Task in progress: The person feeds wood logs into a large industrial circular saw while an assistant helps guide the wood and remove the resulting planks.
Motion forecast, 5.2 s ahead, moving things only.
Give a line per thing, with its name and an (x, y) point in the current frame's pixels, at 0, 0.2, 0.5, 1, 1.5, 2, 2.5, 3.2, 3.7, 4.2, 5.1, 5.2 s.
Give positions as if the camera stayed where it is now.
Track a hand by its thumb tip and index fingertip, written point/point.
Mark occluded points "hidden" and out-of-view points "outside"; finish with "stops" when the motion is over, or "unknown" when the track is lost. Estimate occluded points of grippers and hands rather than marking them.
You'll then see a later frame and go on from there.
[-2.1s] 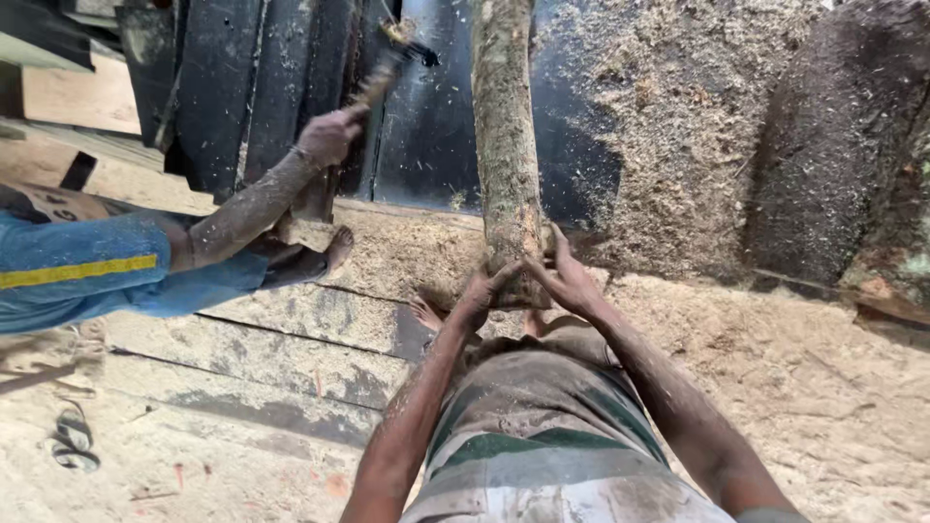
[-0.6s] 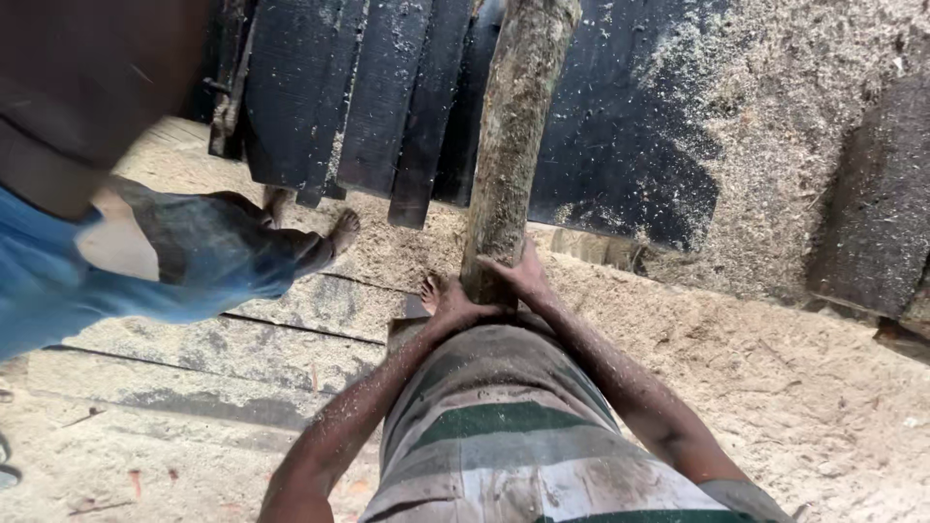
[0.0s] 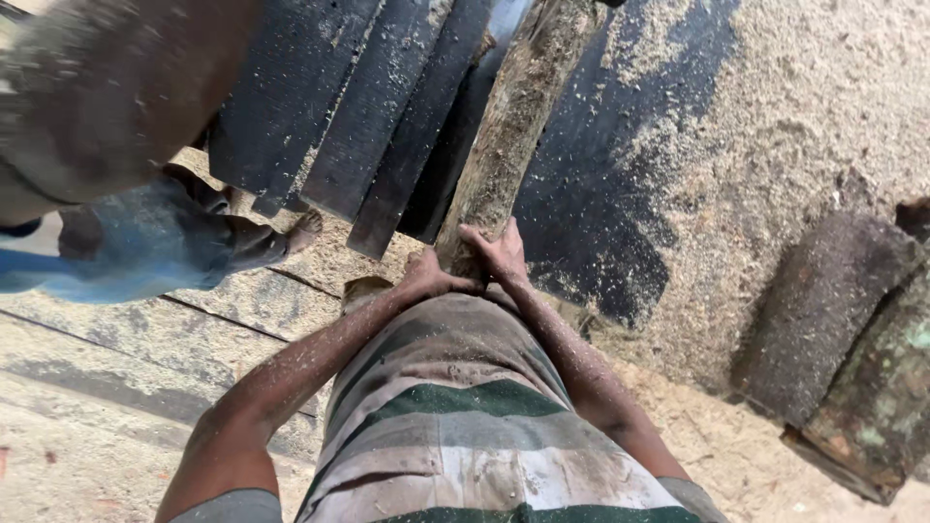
pale grey-barked log: (516, 131) (533, 89) (541, 64) (547, 57) (554, 42) (555, 47) (585, 39) (585, 39) (511, 259) (417, 343) (456, 235) (460, 225)
left hand: (477, 291)/(433, 253) (505, 253)/(454, 225) (521, 193)/(468, 176) (532, 163)/(478, 155) (539, 130)/(487, 126) (446, 273)/(434, 272) (373, 327)/(370, 324) (393, 408)/(384, 386) (466, 404)/(450, 354) (365, 471)/(375, 436) (416, 381)/(385, 314) (423, 368)/(391, 301)
right hand: (466, 232)/(498, 222) (489, 191)/(518, 186) (509, 137)/(531, 133) (539, 127)/(551, 124) (557, 101)/(565, 97) (582, 34)/(590, 37) (550, 223)/(578, 201) (551, 286)/(562, 280) (455, 371)/(507, 357) (373, 437)/(420, 405) (420, 321)/(468, 307) (426, 310)/(472, 296)

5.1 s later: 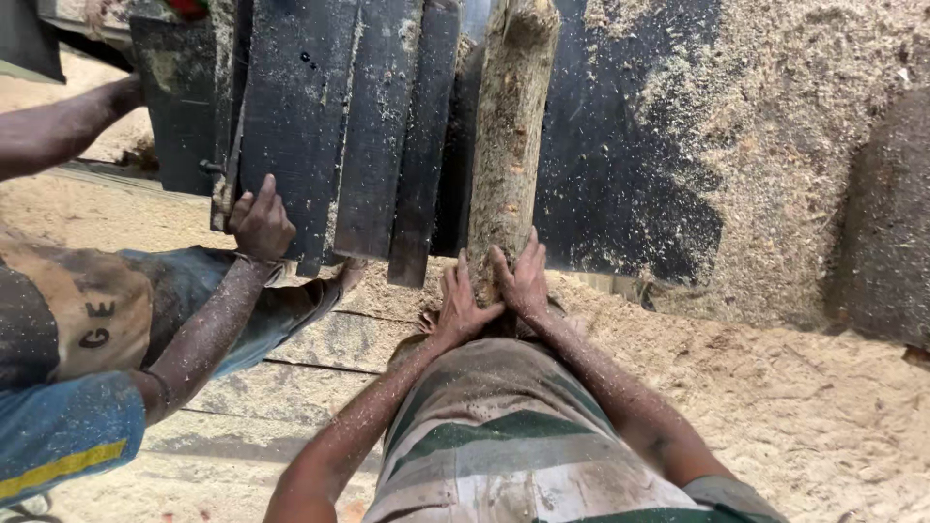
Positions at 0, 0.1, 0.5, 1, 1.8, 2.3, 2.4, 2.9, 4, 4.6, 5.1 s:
pale grey-barked log: (509, 153) (510, 141) (520, 108) (501, 113) (520, 16) outside outside (549, 76) (467, 240) (480, 109) (463, 152)
left hand: (503, 311)/(458, 253) (506, 297)/(460, 239) (512, 221)/(466, 165) (504, 220)/(455, 201) (518, 81)/(467, 72) (472, 288)/(451, 275) (451, 299)/(434, 289) (431, 370)/(422, 357) (431, 376)/(431, 365) (487, 260)/(434, 192) (432, 279)/(434, 251)
right hand: (493, 249)/(537, 227) (496, 236)/(540, 216) (507, 164)/(543, 147) (510, 219)/(525, 200) (541, 68)/(558, 55) outside outside (596, 146)/(610, 133) (420, 311)/(489, 281) (445, 158)/(517, 140) (459, 252)/(478, 228)

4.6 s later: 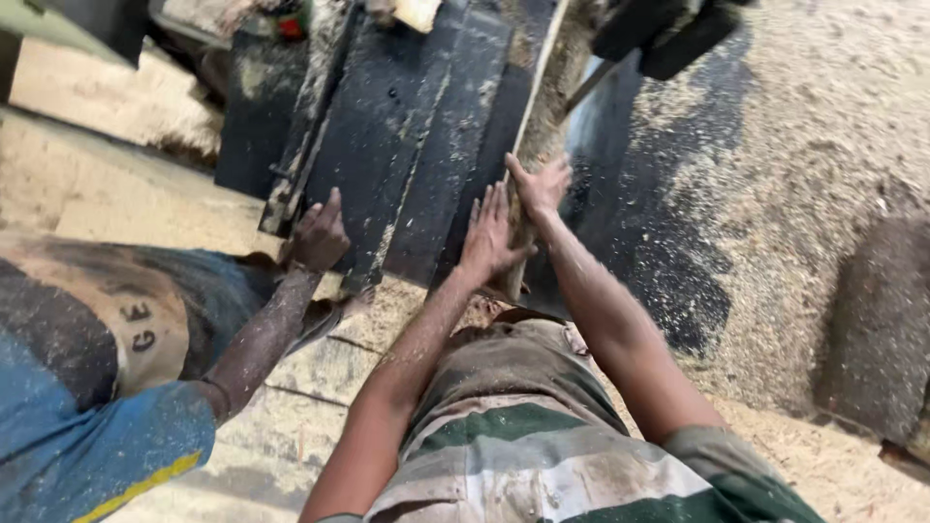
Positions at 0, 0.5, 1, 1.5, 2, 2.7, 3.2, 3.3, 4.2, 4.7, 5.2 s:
pale grey-barked log: (545, 123) (532, 153) (522, 106) (597, 86) (688, 61) (688, 61) hidden hidden hidden hidden hidden
short dark mossy log: (879, 320) (879, 320) (879, 320) (879, 320) (879, 320) (808, 380) (755, 312) (758, 296) (676, 352) (573, 311) (584, 297)
left hand: (538, 251)/(499, 185) (487, 261)/(494, 234) (494, 146)/(489, 117) (500, 364)/(501, 325) (460, 416)/(460, 394) (488, 427)/(484, 406) (752, 357)/(714, 288) (770, 358)/(720, 291) (655, 449)/(599, 403) (522, 380)/(522, 377) (535, 392)/(526, 381)
right hand: (508, 161)/(570, 158) (507, 246)/(527, 228) (568, 169)/(573, 159) (578, 321)/(604, 297) (743, 435)/(742, 438) (783, 472)/(781, 469) (736, 390)/(716, 397) (731, 363)/(701, 366) (675, 442)/(685, 433) (581, 428)/(627, 383) (561, 405)/(611, 375)

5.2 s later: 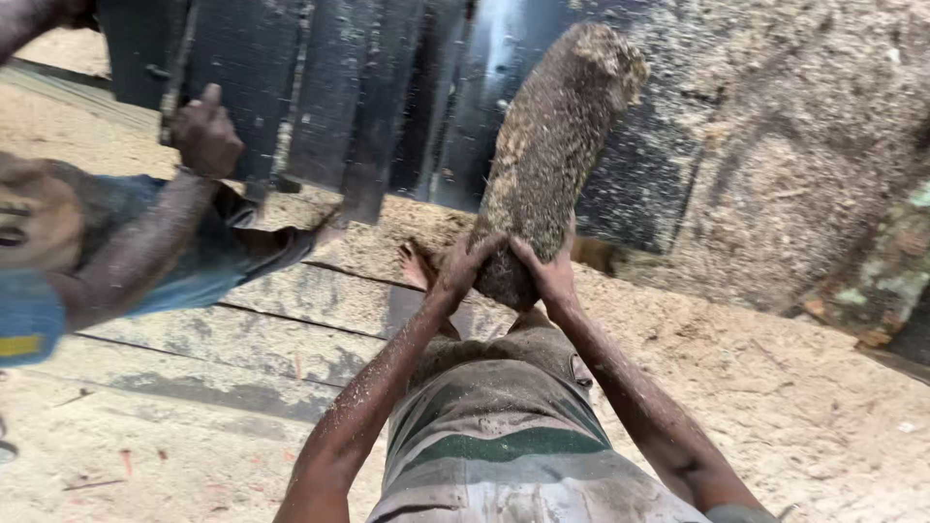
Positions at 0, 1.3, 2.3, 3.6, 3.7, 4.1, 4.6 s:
short dark mossy log: (549, 160) (553, 7) outside outside outside outside outside
left hand: (493, 248)/(492, 248) (535, 154)/(490, 122) (542, 40)/(476, 62) (522, 105)/(498, 101) (515, 127)/(496, 120) (469, 168)/(461, 166) (492, 241)/(476, 227)
right hand: (518, 256)/(578, 234) (536, 114)/(584, 89) (557, 10)/(605, 14) outside outside (586, 50)/outside (686, 151)/(707, 149)

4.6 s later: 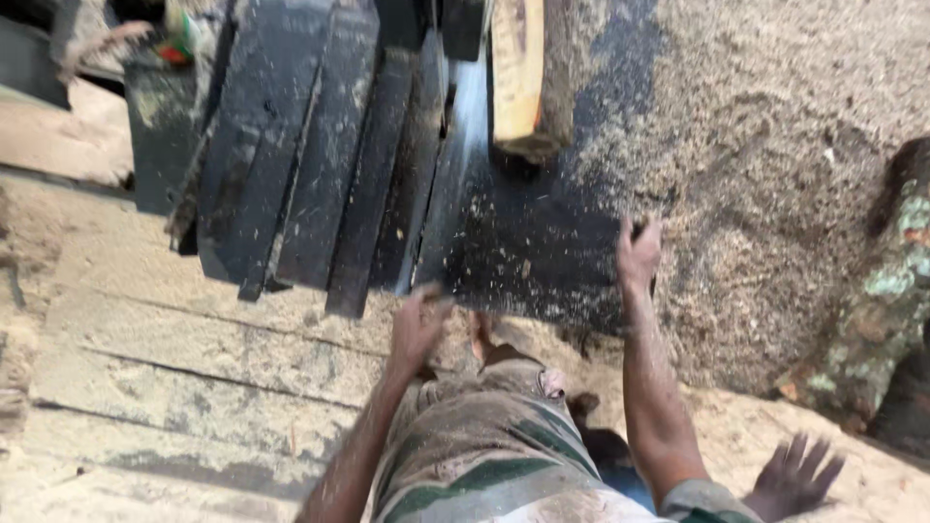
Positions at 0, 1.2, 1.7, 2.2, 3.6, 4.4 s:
short dark mossy log: (530, 73) (496, 230) (493, 188) (490, 188) (488, 110) (502, 65)
left hand: (451, 304)/(437, 291) (485, 330)/(442, 277) (486, 282)/(444, 236) (477, 269)/(430, 256) (489, 174)/(498, 187) (421, 297)/(430, 298)
right hand: (625, 215)/(646, 213) (480, 288)/(529, 271) (480, 244)/(528, 231) (494, 253)/(514, 247) (498, 151)/(525, 155) (537, 44)/(556, 61)

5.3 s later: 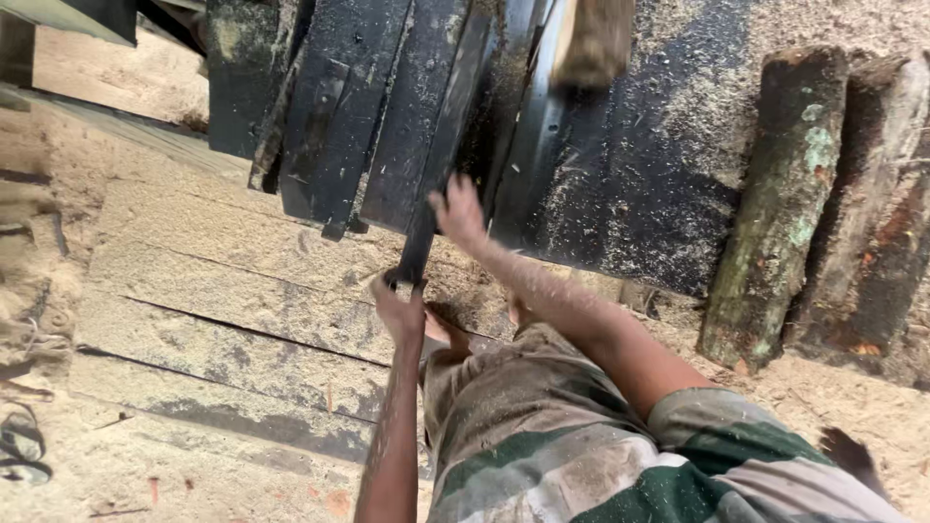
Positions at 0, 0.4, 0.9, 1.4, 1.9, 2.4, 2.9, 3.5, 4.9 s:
short dark mossy log: (593, 41) (593, 41) (579, 181) (530, 144) (529, 117) (525, 121) (536, 74) (548, 56) hidden
long log with green lichen patches: (775, 211) (775, 211) (775, 211) (775, 211) (775, 211) (775, 211) (775, 211) (775, 211) (602, 242)
narrow dark metal guide plate: (443, 145) (476, 123) stops
left hand: (425, 279)/(392, 274) (423, 310)/(390, 309) (529, 298)/(519, 255) (474, 254)/(473, 221) (479, 207)/(480, 171) (480, 210)/(480, 176) (496, 140)/(499, 98) (513, 81)/(511, 27) (561, 355)/(549, 343)
right hand: (430, 195)/(455, 173) (482, 229)/(492, 211) (539, 215)/(616, 202) (487, 183)/(560, 166) (505, 138)/(562, 131) (537, 195)/(537, 183) (553, 134)/(557, 128) (599, 196)/(600, 182) (595, 331)/(654, 310)

